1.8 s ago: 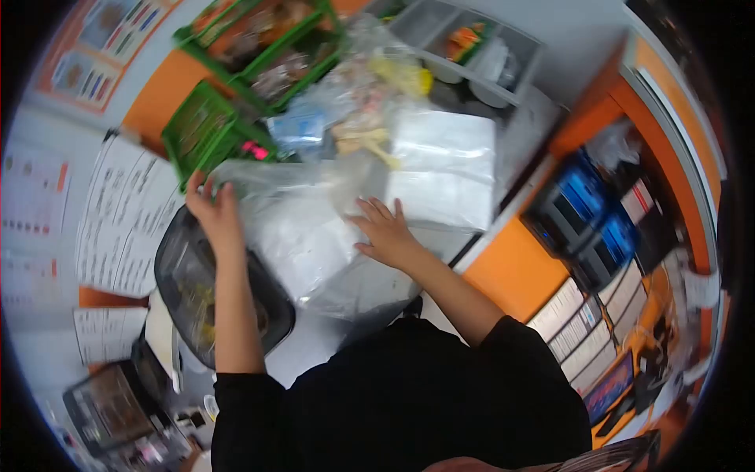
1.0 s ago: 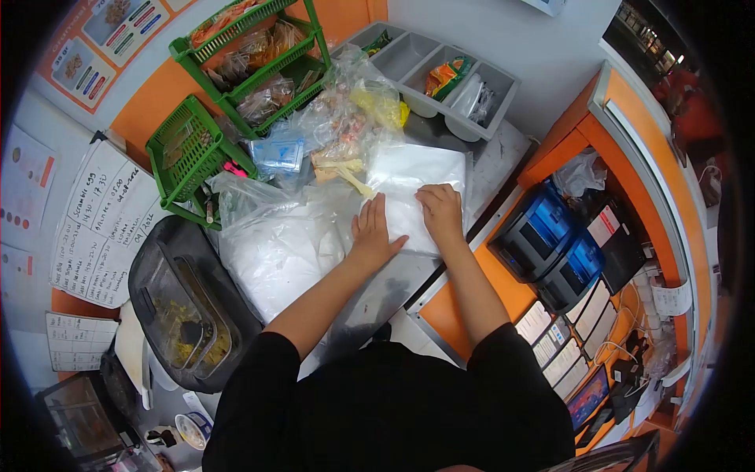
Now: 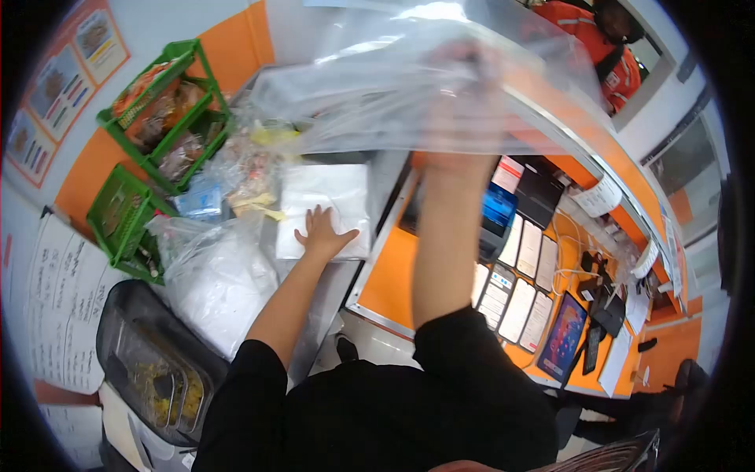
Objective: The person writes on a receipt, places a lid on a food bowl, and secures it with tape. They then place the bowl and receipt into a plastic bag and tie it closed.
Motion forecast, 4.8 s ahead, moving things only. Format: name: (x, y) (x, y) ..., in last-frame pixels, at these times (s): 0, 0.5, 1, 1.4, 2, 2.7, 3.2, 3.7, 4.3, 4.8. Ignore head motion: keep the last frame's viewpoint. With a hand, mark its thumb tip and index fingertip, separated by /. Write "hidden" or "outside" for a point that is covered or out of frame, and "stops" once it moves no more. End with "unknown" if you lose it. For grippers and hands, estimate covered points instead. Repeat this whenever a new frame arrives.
clear plastic carrier bag: (413, 94) (347, 247) (248, 421) outside outside outside (170, 438) (145, 418) (155, 443) (168, 445)
large plastic pack of white bags: (218, 281) (218, 281) (218, 281) (218, 281) (218, 281) (226, 300) (226, 294) stops
bunch of small clear plastic packets: (354, 109) (354, 109) (354, 109) (354, 109) (354, 109) (354, 109) (354, 109) (353, 109) (353, 110) (332, 92)
left hand: (356, 231)/(321, 207) (272, 282)/(282, 274) (239, 432)/(225, 419) outside outside outside outside outside/(112, 456) outside outside
right hand: (477, 76)/(464, 62) (420, 190)/(404, 176) (255, 383)/(251, 379) (239, 462)/(241, 468) outside (198, 351)/(182, 350) (278, 151)/(273, 149) (350, 111)/(356, 105) (361, 98)/(365, 95) (370, 78)/(372, 75)

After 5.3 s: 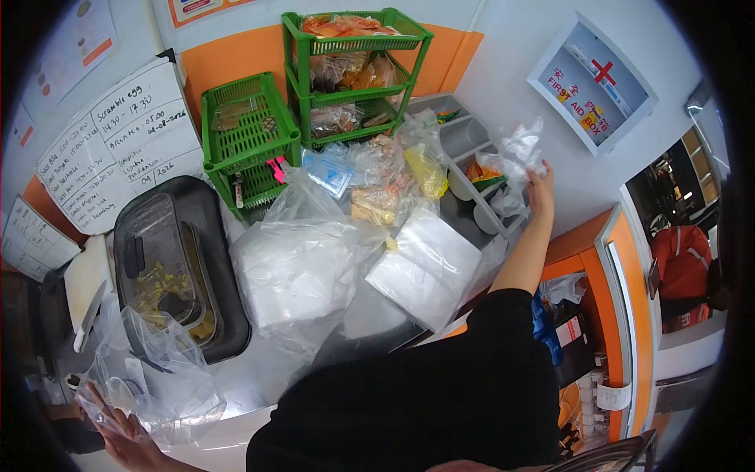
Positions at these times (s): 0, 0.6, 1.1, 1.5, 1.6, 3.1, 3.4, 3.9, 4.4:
clear plastic carrier bag: (147, 383) (151, 380) (154, 381) (156, 381) (158, 377) (127, 433) (140, 412) (133, 397) (117, 398)
lidded food bowl: (124, 396) (124, 396) (124, 396) (124, 396) hidden (112, 386) (94, 363) (102, 416) (119, 416)
bunch of small clear plastic packets: (517, 151) (456, 139) (456, 139) (456, 139) (456, 139) hidden hidden hidden hidden
small clear plastic packet: hidden hidden (514, 198) (535, 153) (533, 147) (122, 404) hidden hidden hidden
left hand: (106, 433)/(85, 398) (107, 428)/(83, 388) (105, 425)/(86, 389) (111, 416)/(83, 375) (112, 419)/(84, 380) unknown
right hand: (536, 166)/(539, 161) (501, 157)/(504, 148) (522, 188)/(524, 194) (551, 160)/(556, 160) (547, 160)/(550, 155) (123, 410)/(97, 388) (101, 389)/(80, 364) (103, 433)/(84, 410) (113, 422)/(106, 416)

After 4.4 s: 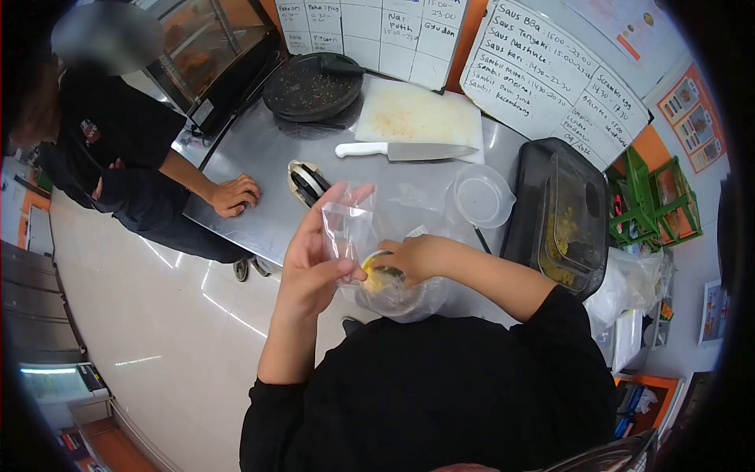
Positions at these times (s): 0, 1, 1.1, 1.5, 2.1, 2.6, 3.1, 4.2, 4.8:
clear plastic carrier bag: (389, 254) (366, 248) (366, 248) (366, 248) (366, 248) (366, 248) (366, 248) (442, 235) (416, 238)
lidded food bowl: (387, 277) (390, 266) (390, 266) (390, 266) (390, 266) (390, 266) (390, 266) (407, 273) (432, 274)
white paper receipt: hidden (423, 229) (423, 226) (464, 192) (470, 257) (465, 261) (470, 247) (433, 176) (433, 176)
black pen: (483, 241) (483, 241) (483, 241) (483, 241) (483, 241) (488, 243) (465, 263) (482, 258) (482, 258)
left hand: (345, 262)/(338, 184) (215, 250)/(201, 224) (220, 261)/(205, 232) (346, 288)/(356, 267) (457, 300)/(470, 280) (460, 292)/(454, 262) (470, 299)/(477, 270) (421, 266)/(431, 250) (446, 205)/(466, 150)
right hand: (409, 287)/(379, 267) (438, 239)/(435, 233) (439, 225)/(436, 220) (472, 194)/(469, 183) (469, 266)/(465, 250) (491, 276)/(494, 251) (473, 283)/(471, 260) (532, 196)/(524, 162) (512, 196)/(516, 162)

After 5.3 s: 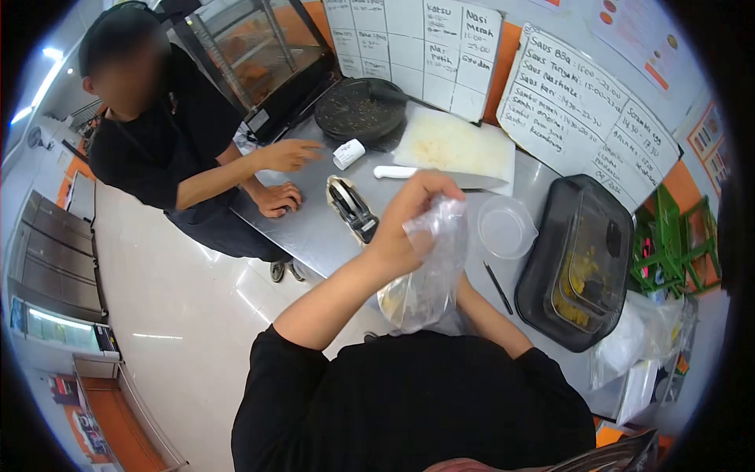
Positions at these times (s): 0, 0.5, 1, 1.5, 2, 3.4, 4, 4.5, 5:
clear plastic carrier bag: (425, 271) (429, 273) (410, 275) (413, 317) (409, 335) (415, 301) (421, 266) (412, 263) (401, 267)
lidded food bowl: (407, 301) (411, 302) (414, 295) (417, 288) (420, 283) (468, 298) (493, 297) (514, 296) (493, 303)
large plastic pack of white bags: (619, 340) (619, 340) (619, 340) (619, 340) (619, 340) (619, 340) (621, 326) (608, 328) (608, 328)
left hand: (453, 223)/(455, 201) (461, 221)/(468, 193) (399, 294)/(404, 240) (423, 282)/(428, 280) (422, 268)/(423, 260) (452, 316)/(465, 288) (527, 305)/(516, 283) (521, 297)/(511, 281) (508, 282)/(498, 270)
right hand: (426, 257)/(421, 248) (405, 290)/(410, 248) (394, 273)/(389, 248) (445, 249)/(424, 260) (430, 281)/(410, 272) (557, 355)/(560, 350) (624, 339)/(629, 329) (644, 369)/(646, 369) (661, 374)/(662, 370)

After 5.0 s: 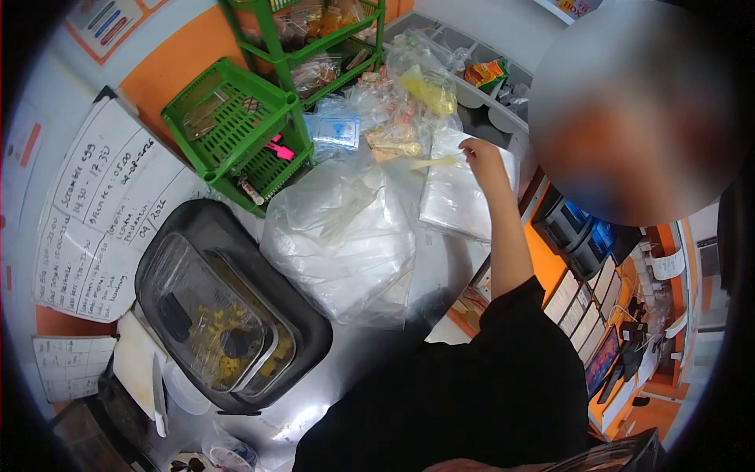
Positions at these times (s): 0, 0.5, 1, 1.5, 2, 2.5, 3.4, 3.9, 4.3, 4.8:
clear plastic carrier bag: (228, 446) (220, 446) (207, 459) outside outside outside outside outside outside outside
thin pale yellow tie: (436, 162) (303, 359) (221, 467) (221, 471) outside outside outside (225, 471) hidden hidden
left hand: (229, 410)/(220, 408) outside/(215, 470) outside/(221, 471) outside outside outside outside/(219, 471) outside/(223, 471) outside outside
right hand: (468, 149)/(464, 144) (326, 313)/(326, 308) (219, 465)/(217, 463) outside outside outside (228, 468)/(222, 470) (229, 464)/(225, 464) (235, 461)/(229, 461) (227, 465)/(214, 466)

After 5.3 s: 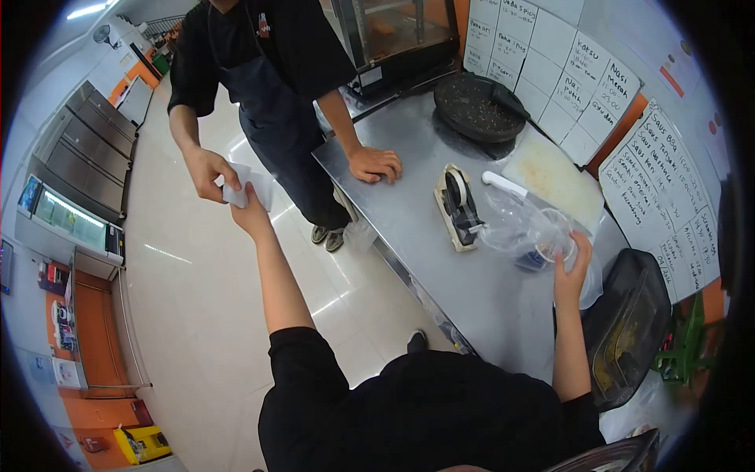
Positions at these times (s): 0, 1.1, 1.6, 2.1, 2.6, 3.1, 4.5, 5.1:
white paper receipt: (248, 185) (511, 317) (515, 310) stops
black pen: hidden (556, 314) (518, 321) hidden hidden hidden (525, 333) (525, 333)
strip of clear tape: hidden hidden hidden hidden hidden (498, 279) (580, 307) (519, 287)
left hand: (250, 184)/(238, 188) (498, 345)/(512, 332) (493, 308)/(492, 288) (471, 255)/(478, 247) (468, 256)/(479, 241) (466, 237)/(478, 241) (503, 291)/(504, 284) (479, 300)/(479, 283)
right hand: (560, 255)/(568, 240) (555, 320)/(560, 310) (520, 326)/(525, 323) (492, 289)/(493, 273) (466, 209)/(465, 220) (508, 305)/(507, 312) (599, 314)/(599, 313) (558, 285)/(565, 285)

